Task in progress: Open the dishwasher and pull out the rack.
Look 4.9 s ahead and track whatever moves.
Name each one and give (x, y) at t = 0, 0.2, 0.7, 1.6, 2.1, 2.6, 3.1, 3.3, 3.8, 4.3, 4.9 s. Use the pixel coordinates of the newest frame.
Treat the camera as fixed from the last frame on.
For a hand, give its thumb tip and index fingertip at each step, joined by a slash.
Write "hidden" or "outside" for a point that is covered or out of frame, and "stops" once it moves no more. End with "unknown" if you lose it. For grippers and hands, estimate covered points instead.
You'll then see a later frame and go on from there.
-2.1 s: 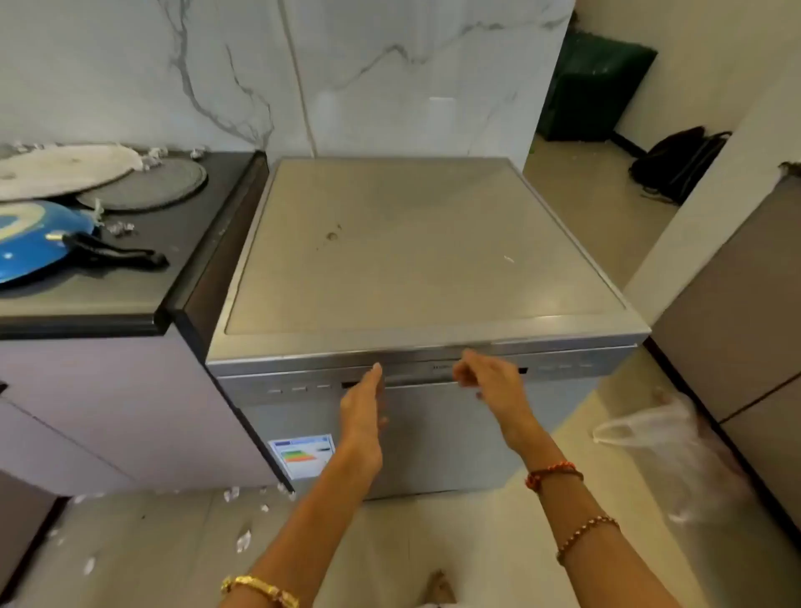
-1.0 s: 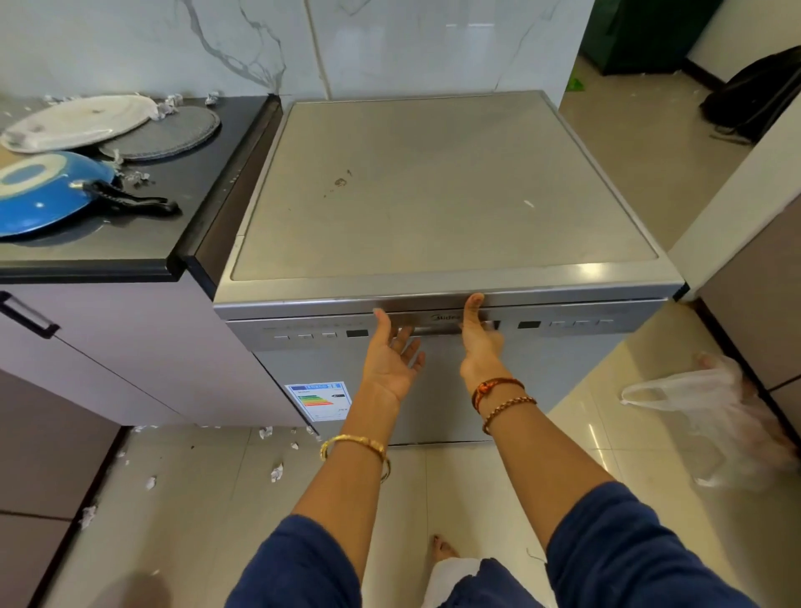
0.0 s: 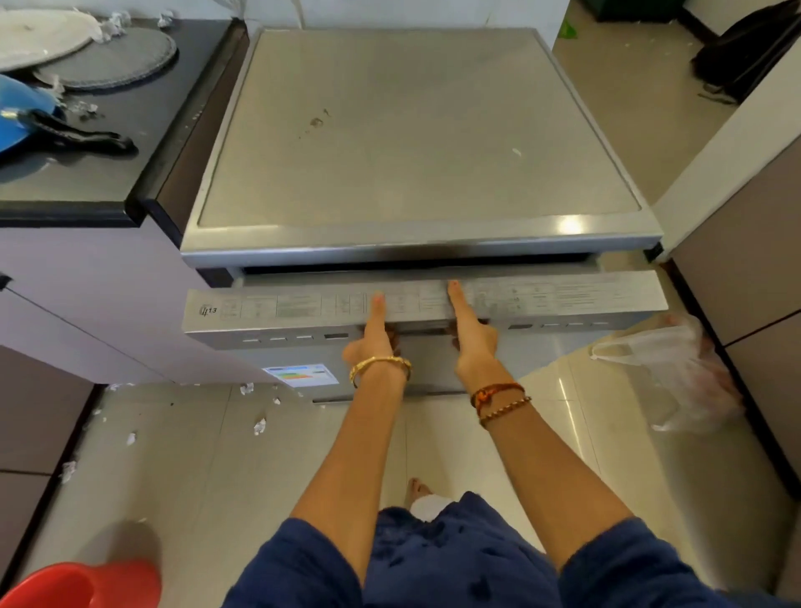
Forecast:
silver dishwasher door: (425, 341) (426, 359) (434, 440) (417, 507) (420, 507) (407, 502) stops
upper wire dishwasher rack: hidden hidden (407, 280) (407, 280) (407, 280) (407, 280) (407, 280) (407, 280) (398, 293) (400, 314) (400, 366)
left hand: (382, 298)/(384, 326) (388, 328)/(321, 358) (394, 493)/(351, 391) outside outside (426, 600)/(421, 575) (354, 431)/(342, 395) (332, 356)/(328, 317) (325, 326)/(324, 304) (300, 380)/(307, 385) (303, 484)/(304, 476)
right hand: (447, 286)/(461, 312) (457, 332)/(526, 351) (456, 494)/(483, 383) outside outside (492, 589)/(499, 555) (407, 432)/(417, 404) (389, 355)/(408, 333) (389, 306)/(407, 301) (397, 382)/(401, 377) (401, 476)/(408, 470)

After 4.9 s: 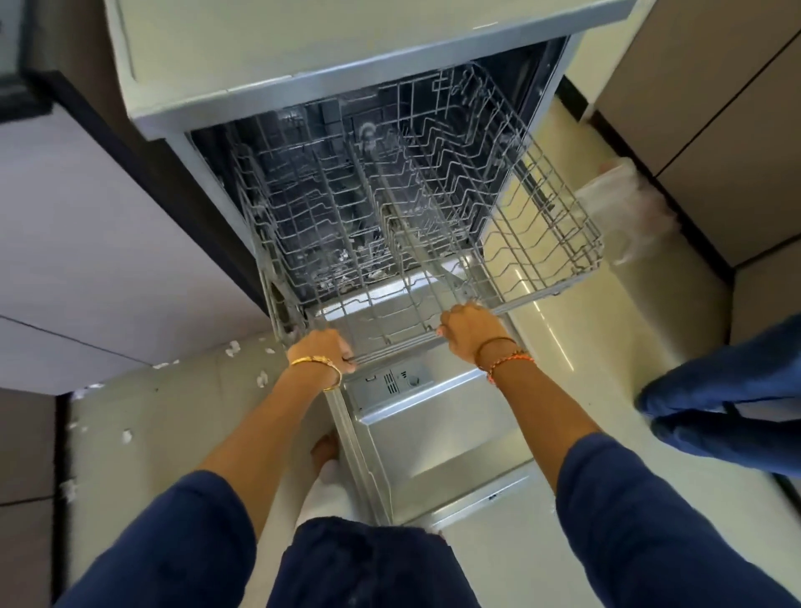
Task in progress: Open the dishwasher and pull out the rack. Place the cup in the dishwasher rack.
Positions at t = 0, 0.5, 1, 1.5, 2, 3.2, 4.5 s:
upper wire dishwasher rack: (407, 226) (411, 232) (412, 245) stops
left hand: (352, 360)/(348, 358) (355, 380)/(357, 367) (306, 349)/(312, 342) outside outside outside outside
right hand: (443, 320)/(445, 319) (452, 353)/(456, 331) (402, 337)/(387, 307) outside outside outside outside

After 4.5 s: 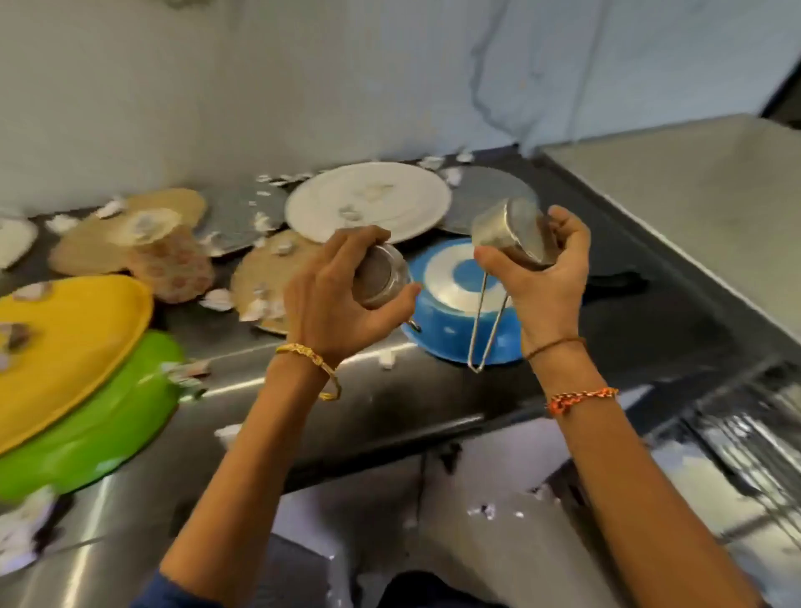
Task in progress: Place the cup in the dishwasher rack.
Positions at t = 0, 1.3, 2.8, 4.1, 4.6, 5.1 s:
steel cup: (379, 276) (800, 389) (756, 400) stops
small steel pot with wire handle: (513, 233) outside (791, 504) hidden hidden hidden
left hand: (418, 278)/(383, 236) outside (788, 461)/(770, 434) outside/(496, 591) outside outside
right hand: (472, 253)/(540, 210) outside (800, 527)/(784, 470) (621, 498)/(689, 493) outside outside

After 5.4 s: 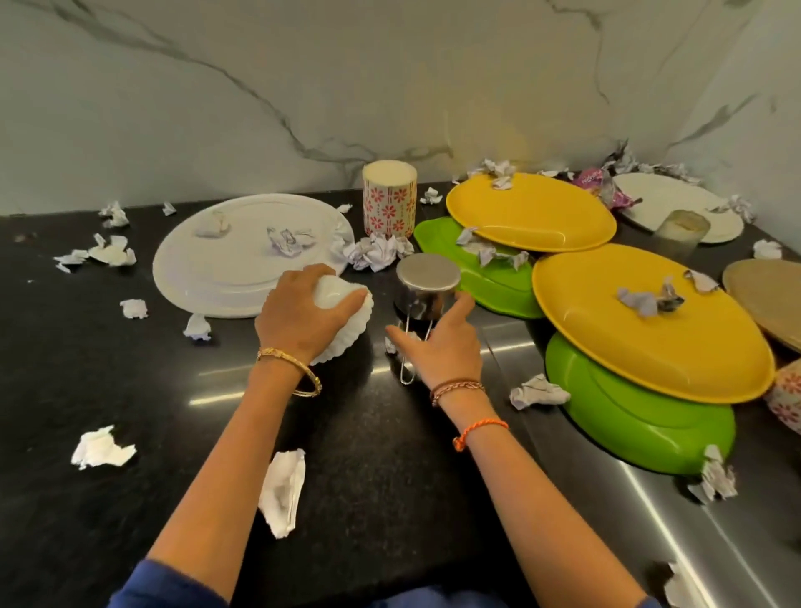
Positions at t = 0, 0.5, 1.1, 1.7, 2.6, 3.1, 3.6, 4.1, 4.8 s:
steel pot with wire handle: (427, 285) (436, 289) (723, 380) hidden hidden hidden hidden hidden hidden
small white scalloped bowl: (333, 313) (343, 300) (583, 350) hidden hidden hidden hidden hidden hidden
left hand: (364, 288)/(331, 267) (357, 263)/(340, 256) (615, 319)/(604, 297) unknown
right hand: (390, 323)/(456, 290) (444, 325)/(461, 320) (694, 461)/(761, 448) unknown

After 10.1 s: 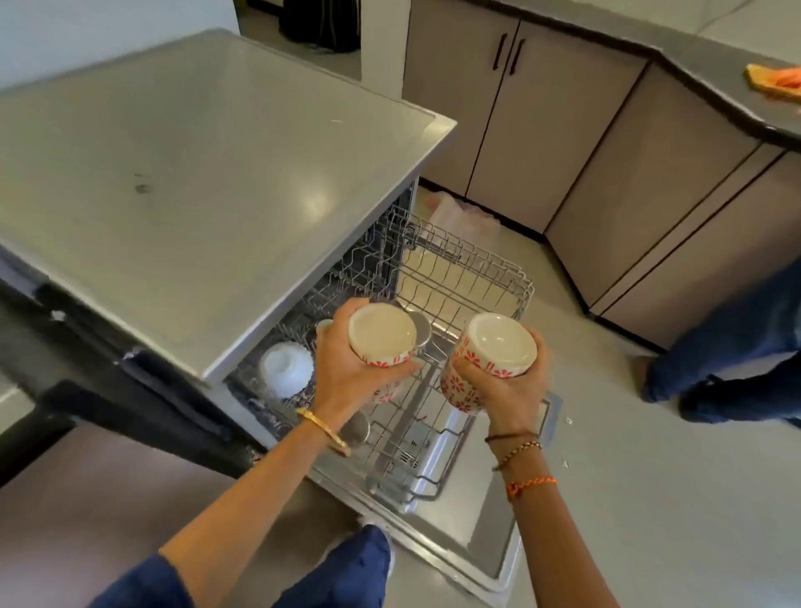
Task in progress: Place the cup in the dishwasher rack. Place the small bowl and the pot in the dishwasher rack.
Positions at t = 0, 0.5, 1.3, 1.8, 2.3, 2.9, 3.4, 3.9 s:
floral patterned mug: (488, 360) (454, 317) (387, 294) (377, 307) (377, 306) (383, 309) (383, 309) hidden
floral patterned mug: (382, 343) (372, 331) (332, 282) (333, 273) (338, 281) (345, 287) (345, 287) hidden
left hand: (418, 372)/(376, 307) (403, 343)/(356, 300) (357, 288)/(318, 273) (360, 275)/(315, 268) (359, 295)/(314, 272) (369, 296)/(366, 302) outside unknown
right hand: (459, 363)/(506, 326) (427, 325)/(462, 297) (370, 309)/(399, 279) (369, 324)/(385, 285) (367, 326)/(390, 281) (413, 259)/(433, 251) outside unknown

